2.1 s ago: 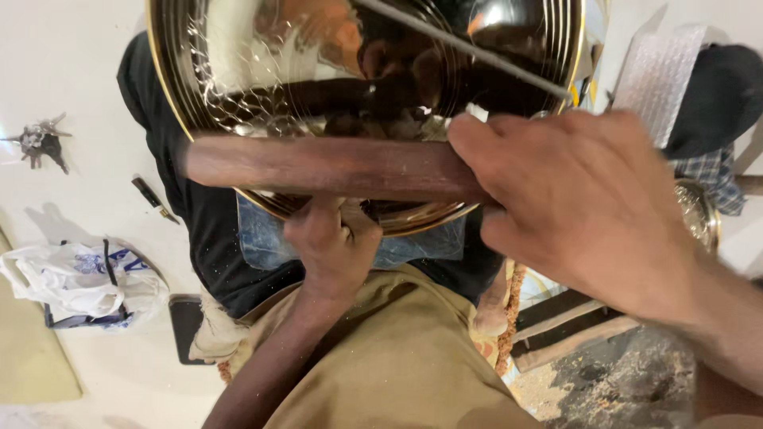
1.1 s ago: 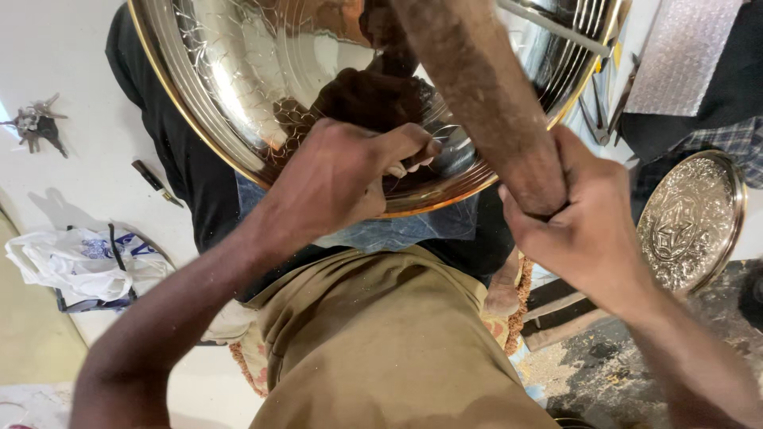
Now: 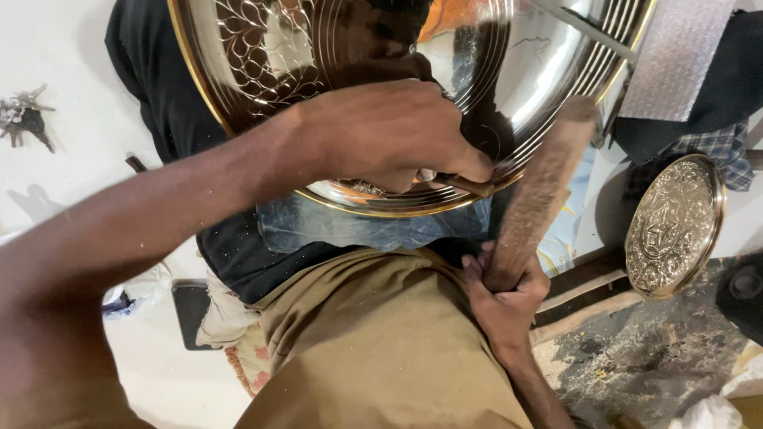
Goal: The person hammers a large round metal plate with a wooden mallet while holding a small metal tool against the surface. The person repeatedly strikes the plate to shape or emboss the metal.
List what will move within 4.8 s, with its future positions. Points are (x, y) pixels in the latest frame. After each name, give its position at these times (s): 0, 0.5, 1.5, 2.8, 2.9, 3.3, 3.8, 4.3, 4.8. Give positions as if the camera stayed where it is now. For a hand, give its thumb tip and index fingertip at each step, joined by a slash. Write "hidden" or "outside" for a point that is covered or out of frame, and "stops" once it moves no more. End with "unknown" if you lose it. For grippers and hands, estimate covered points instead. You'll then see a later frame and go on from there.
wooden mallet stick: (539, 197) (584, 212) (527, 152) (544, 150) (454, 141) (410, 100) (365, 126) (339, 95) (310, 135)
small metal chisel: (453, 181) (457, 184) (425, 153) (427, 163) (406, 169) (381, 160) (359, 174) (359, 160) (358, 186)
left hand: (429, 165)/(477, 173) (408, 158)/(456, 167) (382, 160)/(433, 137) (369, 159)/(431, 140) (370, 161)/(427, 141) (365, 190)/(383, 132) (357, 192)/(356, 161) (352, 170)/(354, 143) (357, 190)/(359, 160)
right hand: (471, 261)/(489, 254) (487, 251)/(503, 254) (462, 248)/(483, 234) (500, 232)/(513, 213) (505, 222)/(517, 196) (528, 197)/(546, 164) (519, 170)/(524, 120) (514, 177)/(522, 127) (469, 180)/(488, 120)

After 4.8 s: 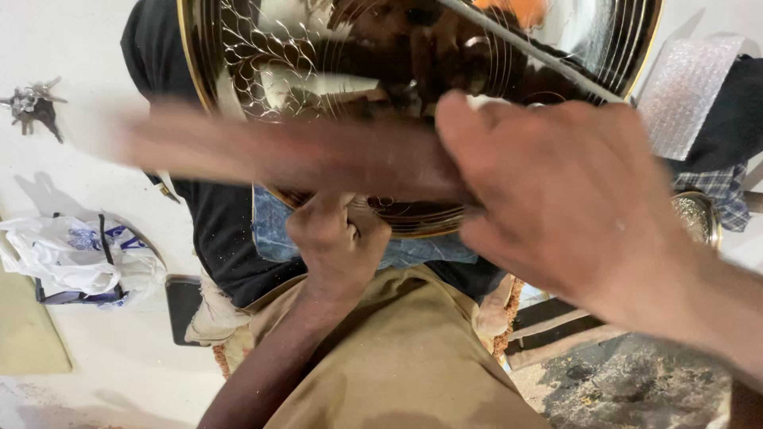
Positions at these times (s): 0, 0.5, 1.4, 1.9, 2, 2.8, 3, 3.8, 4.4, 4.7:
wooden mallet stick: (310, 155) (344, 152) (632, 185) (516, 195) (613, 233) (485, 142) (502, 118) (579, 114) (448, 129) (482, 182)
small metal chisel: (355, 203) (364, 200) (443, 183) (448, 209) (449, 212) (426, 183) (413, 171) (411, 169) (423, 191) (431, 195)
left hand: (354, 206)/(358, 178) (361, 202)/(371, 171) (400, 165)/(461, 158) (429, 180)/(479, 198) (423, 185)/(459, 200) (387, 182)/(426, 162) (372, 195)/(402, 156) (374, 200)/(410, 153) (398, 201)/(433, 172) (402, 193)/(459, 183)
right hand: (463, 208)/(484, 153) (506, 208)/(506, 156) (477, 279)/(509, 261) (454, 267)/(479, 258) (456, 265)/(481, 260) (491, 255)/(512, 230) (508, 240)/(530, 208) (505, 230)/(530, 204) (496, 247)/(519, 213) (465, 275)/(487, 249)

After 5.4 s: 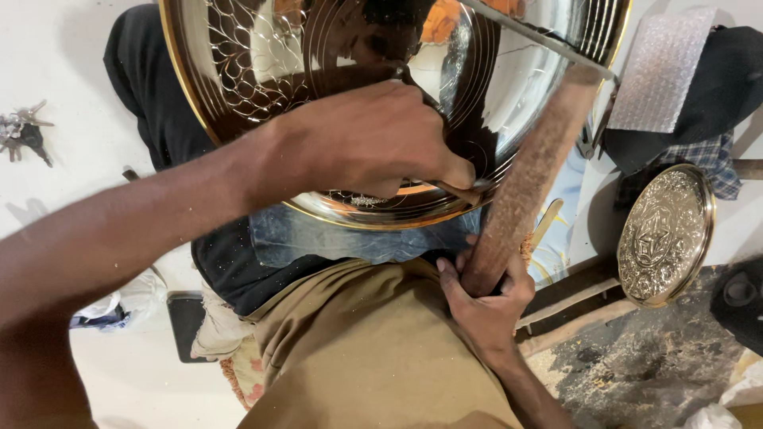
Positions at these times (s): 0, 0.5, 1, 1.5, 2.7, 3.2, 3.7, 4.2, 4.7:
wooden mallet stick: (532, 181) (503, 178) (598, 123) (395, 142) (494, 150) (556, 179) (443, 130) (455, 92) (500, 112)
small metal chisel: (453, 191) (442, 195) (431, 173) (369, 183) (427, 168) (435, 181) (397, 175) (380, 158) (392, 150)
left hand: (411, 167)/(455, 172) (424, 172)/(458, 185) (382, 153)/(423, 148) (359, 179)/(377, 131) (387, 149)/(445, 148) (396, 159)/(450, 153) (363, 170)/(410, 140) (354, 188)/(372, 140) (362, 180)/(400, 127)
right hand: (446, 265)/(473, 245) (455, 259)/(477, 247) (480, 240)/(504, 211) (530, 228)/(539, 175) (462, 252)/(488, 238) (476, 241)/(496, 231) (490, 230)/(505, 201) (508, 214)/(518, 160) (449, 236)/(467, 208)

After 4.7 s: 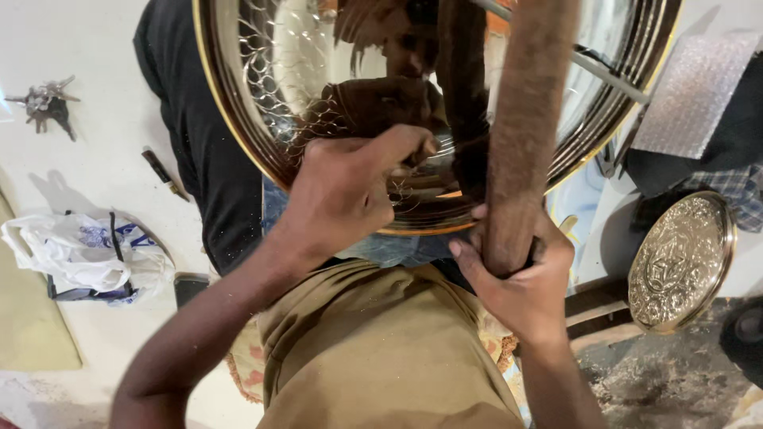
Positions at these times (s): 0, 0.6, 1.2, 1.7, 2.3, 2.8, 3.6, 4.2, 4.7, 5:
wooden mallet stick: (527, 125) (475, 160) (515, 200) (540, 169) (340, 116) (432, 106) (505, 200) (516, 198) (505, 149) (468, 135)
small metal chisel: (414, 156) (420, 180) (442, 209) (380, 158) (368, 191) (394, 173) (438, 194) (427, 161) (419, 168) (415, 175)
left hand: (380, 184)/(424, 134) (388, 185)/(443, 165) (404, 186)/(459, 205) (384, 171)/(392, 132) (359, 194)/(368, 143) (373, 198)/(404, 152) (391, 173)/(455, 178) (388, 165)/(448, 150) (363, 176)/(420, 151) (367, 171)/(420, 161)
right hand: (462, 248)/(483, 221) (490, 258)/(512, 233) (458, 269)/(481, 254) (456, 262)/(481, 244) (502, 218)/(511, 180) (507, 226)/(527, 181) (473, 261)/(496, 247) (453, 273)/(473, 262) (473, 250)/(497, 235) (496, 241)/(514, 222)

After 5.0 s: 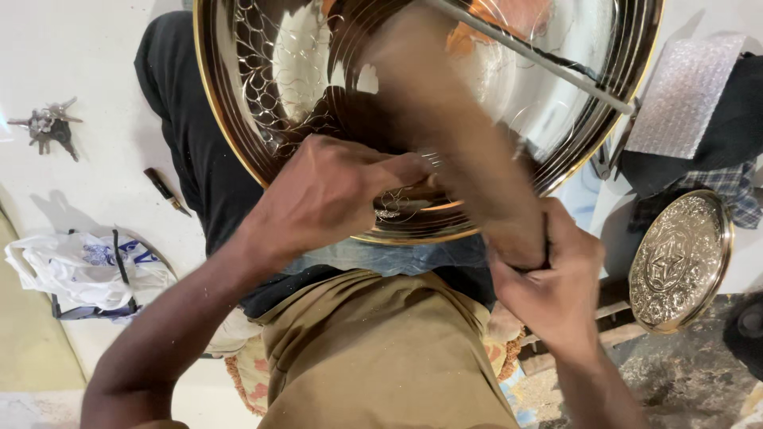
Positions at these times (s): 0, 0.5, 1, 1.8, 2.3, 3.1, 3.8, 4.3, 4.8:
wooden mallet stick: (465, 143) (407, 115) (359, 144) (313, 90) (387, 85) (460, 164) (539, 204) (408, 118) (333, 116)
small metal chisel: (415, 185) (385, 187) (367, 194) (364, 180) (382, 179) (414, 202) (412, 182) (383, 177) (367, 197)
left hand: (367, 182)/(419, 171) (360, 199)/(393, 164) (356, 211)/(364, 168) (346, 204)/(361, 172) (363, 213)/(376, 177) (394, 212)/(414, 195) (392, 188)/(445, 162) (354, 204)/(383, 154) (364, 215)/(367, 173)
right hand: (498, 246)/(514, 227) (504, 229)/(520, 194) (525, 213)/(521, 181) (502, 199)/(505, 166) (501, 211)/(509, 170) (498, 262)/(519, 231) (461, 277)/(481, 265) (467, 224)/(488, 193) (516, 214)/(506, 180)

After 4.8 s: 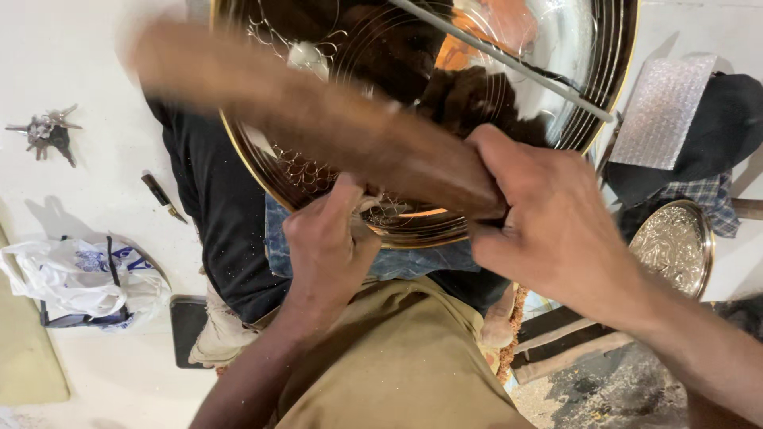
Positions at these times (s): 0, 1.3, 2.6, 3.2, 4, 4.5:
wooden mallet stick: (334, 125) (305, 148) (475, 112) (500, 227) (624, 295) (455, 122)
small metal chisel: (365, 203) (358, 209) (408, 202) (435, 232) (400, 186) (357, 204)
left hand: (362, 221)/(365, 180) (368, 214)/(350, 184) (377, 230)/(409, 190) (404, 223)/(447, 222) (388, 203)/(439, 171) (344, 220)/(356, 170)
right hand: (506, 218)/(497, 186) (478, 217)/(465, 168) (521, 250)/(521, 212) (472, 291)/(489, 275) (457, 291)/(480, 290) (408, 232)/(435, 214)

